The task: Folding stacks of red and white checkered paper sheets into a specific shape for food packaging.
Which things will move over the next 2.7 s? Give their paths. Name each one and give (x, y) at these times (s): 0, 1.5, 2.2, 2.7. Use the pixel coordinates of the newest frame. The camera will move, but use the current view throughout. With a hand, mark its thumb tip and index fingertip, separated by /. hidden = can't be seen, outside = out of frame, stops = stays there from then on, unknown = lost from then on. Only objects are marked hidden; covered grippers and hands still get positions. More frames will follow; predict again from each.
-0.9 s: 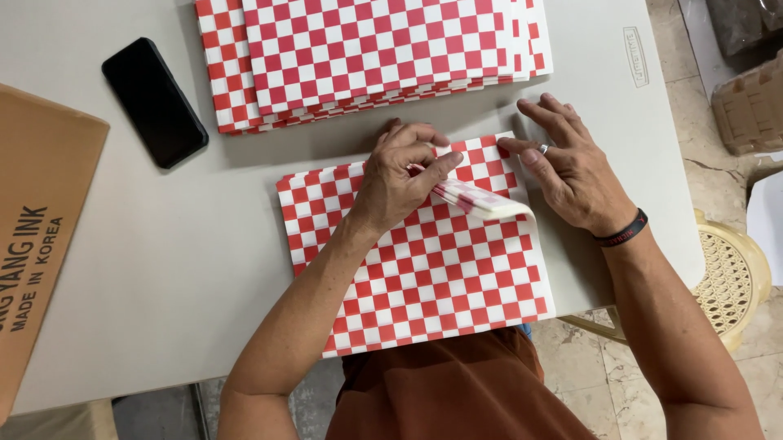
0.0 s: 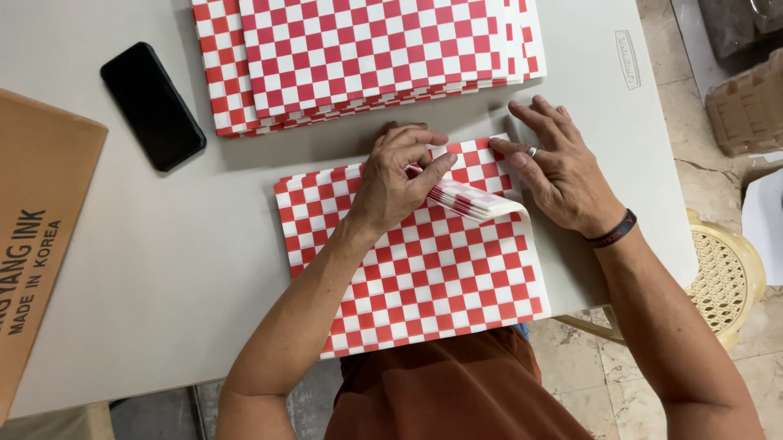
left hand: (457, 160)/(428, 180) (449, 153)/(432, 181) (453, 161)/(440, 145) (452, 163)/(441, 173)
right hand: (513, 155)/(493, 142) (527, 151)/(500, 146) (539, 145)/(504, 137) (513, 164)/(486, 150)

